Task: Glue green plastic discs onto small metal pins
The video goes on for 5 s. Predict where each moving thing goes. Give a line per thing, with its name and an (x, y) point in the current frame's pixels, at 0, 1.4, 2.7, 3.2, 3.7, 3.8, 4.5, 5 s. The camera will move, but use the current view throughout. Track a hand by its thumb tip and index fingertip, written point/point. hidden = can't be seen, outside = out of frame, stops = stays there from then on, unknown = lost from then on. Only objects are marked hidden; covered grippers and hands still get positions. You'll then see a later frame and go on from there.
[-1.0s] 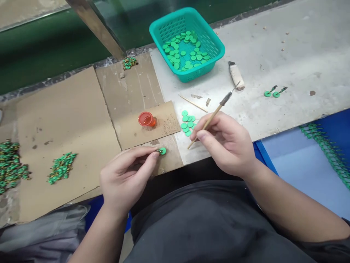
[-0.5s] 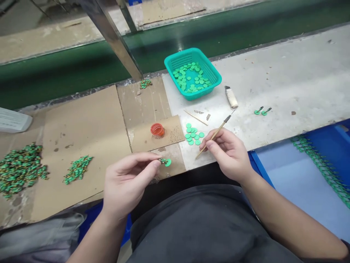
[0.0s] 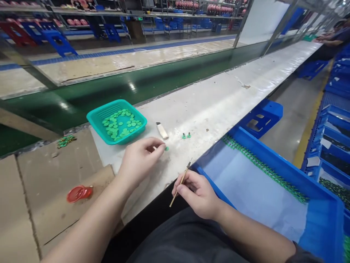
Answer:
wooden applicator stick with needle tip: (181, 183) (170, 153) (152, 195) (160, 193) (157, 189) (158, 180) (133, 149) (135, 146)
green disc with attached pin: (166, 148) (175, 145) stops
green plastic disc: hidden hidden hidden (111, 222) (105, 227) stops

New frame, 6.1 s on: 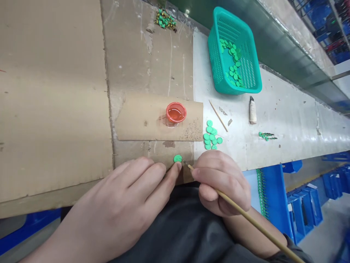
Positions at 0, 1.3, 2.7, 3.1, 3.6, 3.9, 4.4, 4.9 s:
wooden applicator stick with needle tip: (243, 213) (262, 191) (237, 140) (237, 148) (239, 208) (236, 206) (237, 207) (243, 206)
right hand: (198, 192)/(188, 181) (215, 177)/(198, 168) (200, 133)/(193, 140) (201, 143)/(193, 146) (199, 184)/(190, 179) (197, 182)/(188, 179) (195, 181)/(188, 178) (197, 178)/(189, 175)

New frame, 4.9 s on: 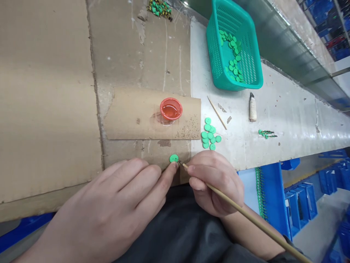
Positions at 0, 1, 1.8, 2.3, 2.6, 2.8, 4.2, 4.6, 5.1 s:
wooden applicator stick with needle tip: (243, 213) (247, 187) (245, 200) (251, 215) (234, 169) (218, 175) (240, 148) (236, 152) (233, 153)
green plastic disc: (174, 159) (174, 159) (174, 159) (174, 159) (174, 159) (174, 159) (174, 159) (174, 167) (175, 167)
right hand: (193, 181)/(185, 178) (194, 172)/(188, 170) (189, 171)/(182, 172) (221, 193)/(204, 187) (213, 160)/(207, 156) (197, 166)/(199, 172) (221, 163)/(236, 158) (223, 168)/(222, 165) (222, 172)/(219, 169)

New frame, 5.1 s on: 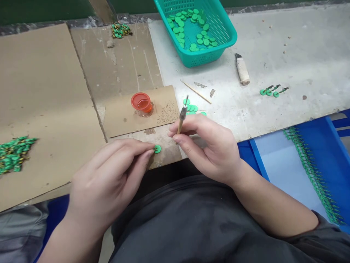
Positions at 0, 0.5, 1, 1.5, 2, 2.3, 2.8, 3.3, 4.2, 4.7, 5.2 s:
wooden applicator stick with needle tip: (182, 119) (179, 123) (157, 103) (149, 106) (153, 105) (143, 111) (153, 108) (162, 118) (222, 95) (219, 117) (218, 120)
green plastic disc: (157, 149) (158, 148) (159, 148) (159, 149) (157, 150) (158, 149) (158, 149) (158, 149) (159, 149) (152, 158) (164, 158)
small green and gold pin: (154, 150) (157, 150) (159, 149) (157, 149) (157, 149) (157, 149) (157, 149) (157, 149) (156, 149) (143, 155) (154, 153)
left hand: (149, 154)/(154, 151) (152, 152)/(156, 151) (153, 153)/(160, 148) (152, 155)/(161, 149) (150, 155)/(159, 149) (149, 155)/(159, 150) (150, 154)/(158, 150) (151, 154)/(157, 151) (152, 152)/(157, 149) (132, 150)/(141, 151) (143, 150)/(150, 155)
right hand: (175, 138)/(170, 136) (179, 141)/(170, 144) (167, 140)/(158, 146) (160, 141)/(153, 145) (159, 141)/(155, 144) (159, 143)/(152, 148) (161, 141)/(155, 148) (160, 148)/(155, 152) (183, 129)/(185, 139) (196, 136)/(198, 144) (197, 137)/(199, 145)

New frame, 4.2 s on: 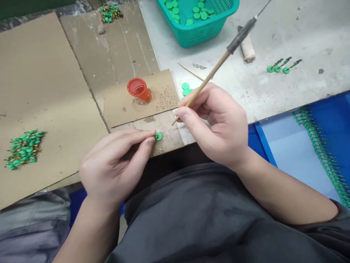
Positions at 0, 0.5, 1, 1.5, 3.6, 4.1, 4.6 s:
wooden applicator stick with needle tip: (219, 66) (218, 97) (218, 100) (262, 115) (185, 91) (183, 117) (175, 115)
green plastic disc: (159, 136) (152, 144) (161, 142) (256, 55) (263, 63) stops
small green and gold pin: (155, 136) (143, 140) (151, 136) (269, 38) (270, 57) stops
green plastic disc: hidden hidden hidden hidden (179, 85) (164, 130) (163, 129)
left hand: (151, 139)/(156, 136) (129, 135)/(138, 136) (137, 132)/(146, 137) (273, 40)/(260, 47) unknown
right hand: (179, 111)/(182, 120) (194, 119)/(197, 127) (195, 119)/(197, 128) (249, 126)/(250, 129) (180, 95)/(178, 108) (167, 123)/(163, 128) (160, 131)/(164, 134)

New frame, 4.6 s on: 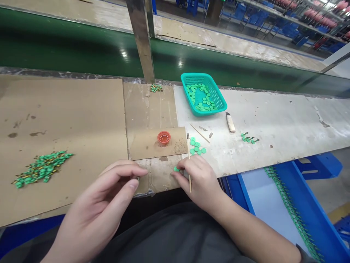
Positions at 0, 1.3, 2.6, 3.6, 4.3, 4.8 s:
wooden applicator stick with needle tip: (189, 161) (182, 130) (195, 154) (198, 178) (197, 174) (193, 131)
left hand: (129, 180)/(134, 177) (162, 185)/(171, 169) (163, 185)/(171, 170) (167, 185)/(172, 170) (166, 186)/(171, 172) (163, 185)/(171, 169)
right hand: (176, 170)/(179, 174) (162, 133)/(163, 139) (176, 152)/(173, 156) (175, 169)/(175, 171) (175, 167)/(174, 169) (171, 135)/(168, 137)

